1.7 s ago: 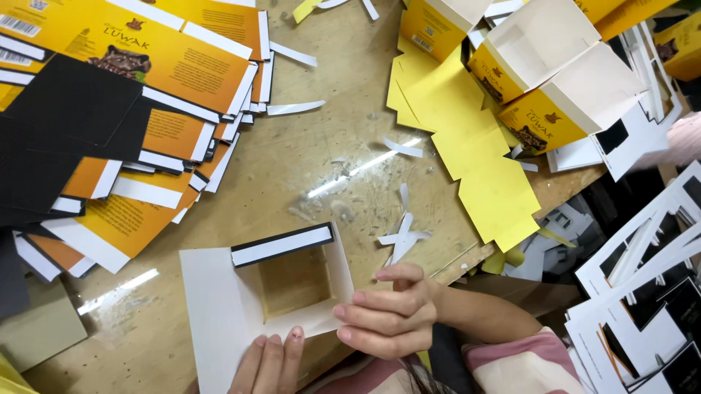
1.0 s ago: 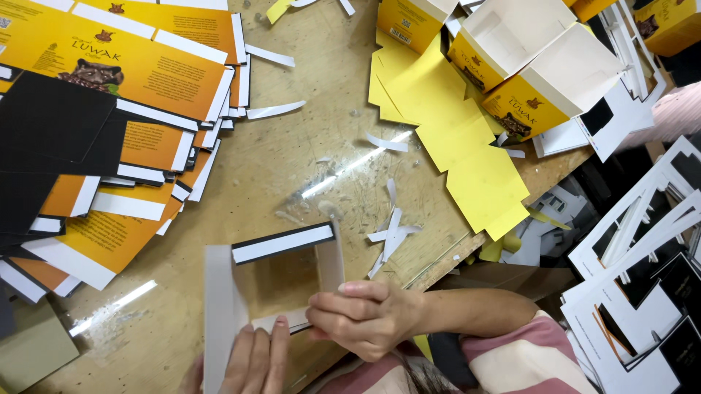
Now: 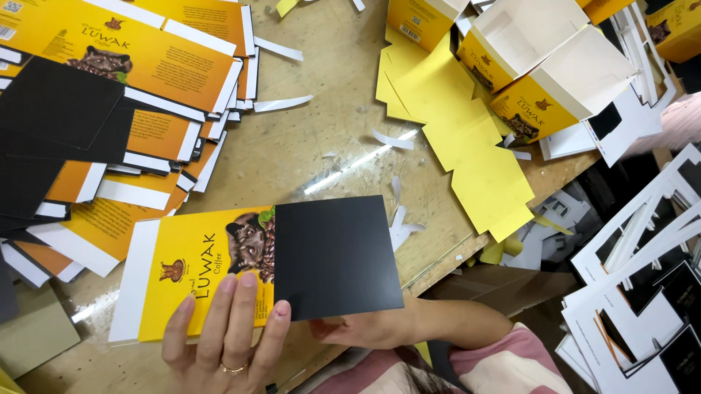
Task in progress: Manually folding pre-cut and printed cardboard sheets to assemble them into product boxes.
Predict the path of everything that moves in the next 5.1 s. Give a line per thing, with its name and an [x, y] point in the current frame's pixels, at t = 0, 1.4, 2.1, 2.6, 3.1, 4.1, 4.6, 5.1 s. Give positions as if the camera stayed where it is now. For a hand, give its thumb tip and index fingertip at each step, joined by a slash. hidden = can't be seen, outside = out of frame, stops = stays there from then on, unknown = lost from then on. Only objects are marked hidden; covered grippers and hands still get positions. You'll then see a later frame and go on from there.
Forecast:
yellow Luwak coffee box with black flap: [246, 274] [261, 361] [281, 345] [273, 341] [271, 273] [260, 286] [264, 285] [248, 282]
white tape backing strip: hidden hidden hidden hidden hidden hidden [282, 324] [276, 309]
left hand: [275, 288]/[277, 304] [251, 389]/[274, 267] [248, 369]/[254, 260] [238, 391]/[232, 262] [268, 338]/[207, 300] [261, 350]/[222, 303] [238, 338]/[207, 302] [278, 327]/[189, 266]
right hand: [311, 313]/[304, 303] outside/[341, 382] [345, 332]/[374, 321] [441, 253]/[423, 262] [351, 304]/[333, 242] [319, 306]/[304, 260] [322, 291]/[324, 245] [317, 289]/[319, 280]

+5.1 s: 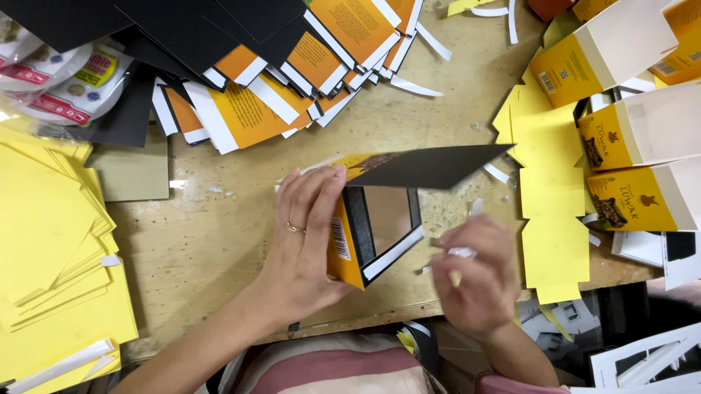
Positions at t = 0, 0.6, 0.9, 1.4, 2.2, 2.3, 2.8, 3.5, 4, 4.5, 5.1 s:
yellow Luwak coffee box with black flap: [378, 219] [355, 197] [367, 220] [371, 236] [369, 240] [368, 240] [363, 243] [358, 243] stops
white tape backing strip: [392, 253] [389, 255] [489, 261] [454, 247] hidden hidden hidden hidden hidden hidden hidden
left hand: [375, 270]/[345, 180] [349, 220]/[373, 200] [370, 275]/[330, 187] [367, 303]/[325, 167] [360, 300]/[349, 204] [360, 300]/[347, 203] [357, 301]/[345, 207] [351, 302]/[342, 214] [351, 299]/[347, 224] stops
right hand: [433, 254]/[440, 247] [393, 271]/[392, 276] [528, 280]/[528, 281] [447, 324]/[451, 189] [421, 298]/[390, 217] [414, 293]/[388, 220] [408, 287]/[385, 241] [398, 285]/[376, 256] stops

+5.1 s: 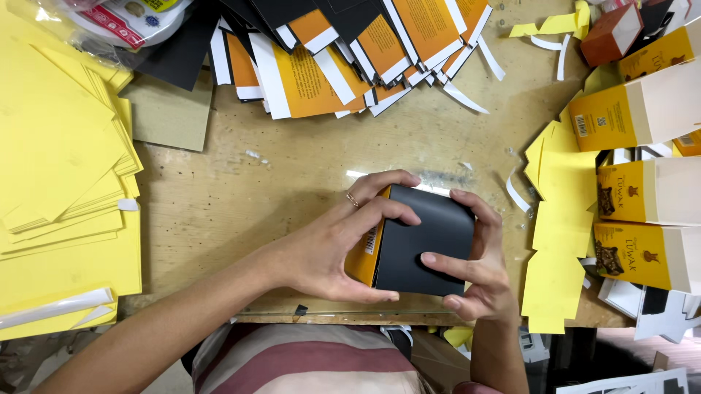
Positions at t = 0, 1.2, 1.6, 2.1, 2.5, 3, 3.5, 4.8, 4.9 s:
yellow Luwak coffee box with black flap: [416, 241] [416, 241] [422, 239] [412, 238] [420, 249] [424, 264] outside hidden hidden
small white paper scrap: hidden hidden hidden hidden hidden hidden hidden [518, 259] [529, 280]
left hand: [399, 300]/[416, 226] [407, 299]/[410, 263] [406, 301]/[401, 292] [408, 296]/[416, 269] [407, 302]/[423, 250] [417, 167]/[422, 181] [428, 188]/[428, 169] [511, 254]/[519, 253] [521, 279]/[526, 278]
right hand: [450, 297]/[426, 262] [433, 296]/[427, 276] [432, 299]/[445, 270] [397, 319]/[440, 198] [439, 307]/[435, 268] [434, 305]/[474, 334] outside/[630, 14] [654, 104]/[641, 94] [689, 145]/[673, 133]

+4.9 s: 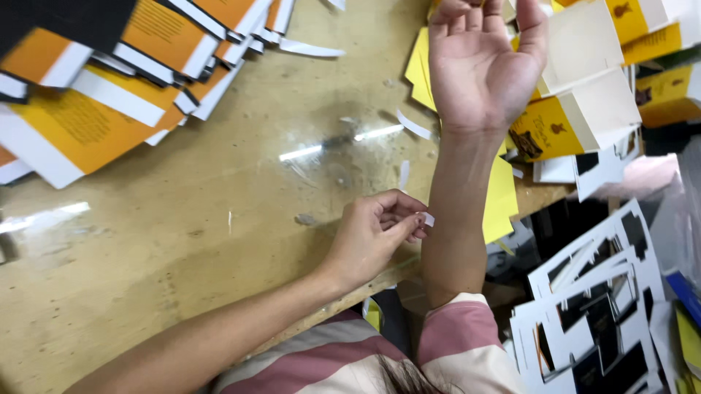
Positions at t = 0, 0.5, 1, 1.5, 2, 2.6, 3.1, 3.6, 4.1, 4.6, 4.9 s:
yellow Luwak coffee box with black flap: [208, 9] hidden hidden hidden hidden outside [450, 65] [303, 189] [298, 173] [289, 157] [286, 156]
small white paper scrap: [426, 219] [417, 216] [416, 227] [362, 191] [356, 197] [356, 197] [356, 197] hidden hidden hidden hidden
left hand: [423, 218]/[428, 214] [406, 219]/[418, 219] [414, 230]/[410, 219] [364, 192]/[360, 191] unknown
right hand: [525, 3]/outside [597, 106]/[589, 92] [467, 202]/[471, 190] [425, 256]/[427, 257] [435, 290]/[430, 278] [399, 178]/[436, 109] [514, 171]/[498, 158] [404, 220]/[414, 202] [321, 232]/[329, 176] [299, 167]/[294, 144] [297, 158]/[294, 143]

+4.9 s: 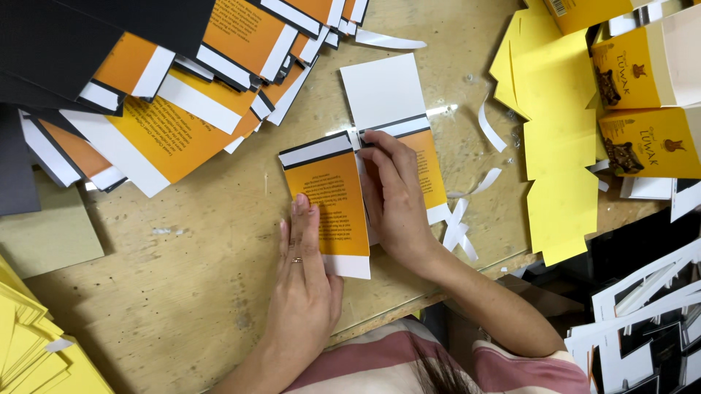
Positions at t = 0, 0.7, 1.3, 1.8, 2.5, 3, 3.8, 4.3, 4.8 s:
yellow Luwak coffee box with black flap: [364, 188] [363, 188] [363, 188] [364, 188] [371, 195] [378, 195] [368, 194] [382, 202] [379, 195]
white tape backing strip: hidden hidden [370, 199] [370, 200] [420, 289] [494, 282] stops
left hand: [324, 262]/[312, 212] [325, 259]/[310, 212] [329, 255]/[308, 212] [327, 255]/[310, 211] [300, 261]/[322, 212] [355, 259]/[323, 202] [382, 271]/[343, 193] [372, 251]/[301, 178] [364, 234]/[291, 171]
right hand: [361, 168]/[359, 151] [361, 161]/[361, 153] [361, 160]/[364, 159] [361, 150]/[365, 151] [419, 327]/[425, 324] [437, 212]/[442, 161] [397, 222]/[370, 175] [469, 200]/[460, 167] [436, 184]/[464, 135]

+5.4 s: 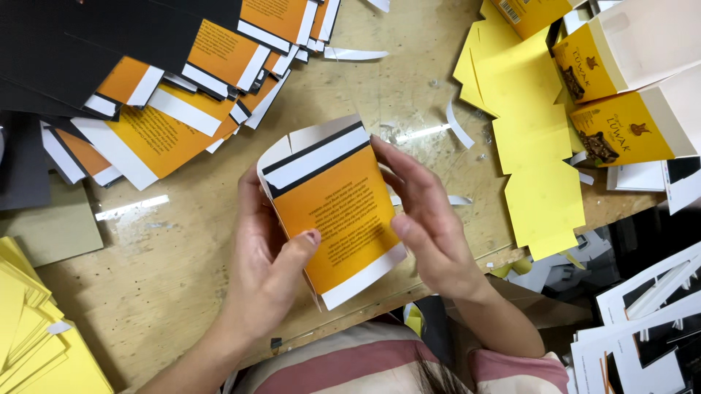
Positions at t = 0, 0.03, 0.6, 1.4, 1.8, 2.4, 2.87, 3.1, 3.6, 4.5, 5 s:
yellow Luwak coffee box with black flap: [332, 213] [333, 214] [337, 217] [336, 201] [323, 196] [317, 196] [366, 219] [346, 213] [360, 213] [327, 167] [307, 159]
left hand: [314, 232]/[287, 162] [307, 233]/[284, 167] [310, 232]/[292, 166] [345, 298]/[304, 298] [331, 278]/[326, 290] [339, 245]/[319, 252] [325, 287]/[339, 248] [331, 283]/[340, 251] [316, 280]/[330, 244] [337, 218]/[345, 218] [338, 209]/[354, 209]
right hand: [393, 207]/[393, 143] [396, 196]/[395, 137] [402, 161]/[387, 171] [404, 195]/[406, 182] [396, 218]/[374, 240] [367, 220]/[354, 217] [397, 186]/[382, 190] [440, 226]/[421, 220] [358, 267]/[356, 254] [345, 270]/[342, 236] [340, 236]/[362, 213]

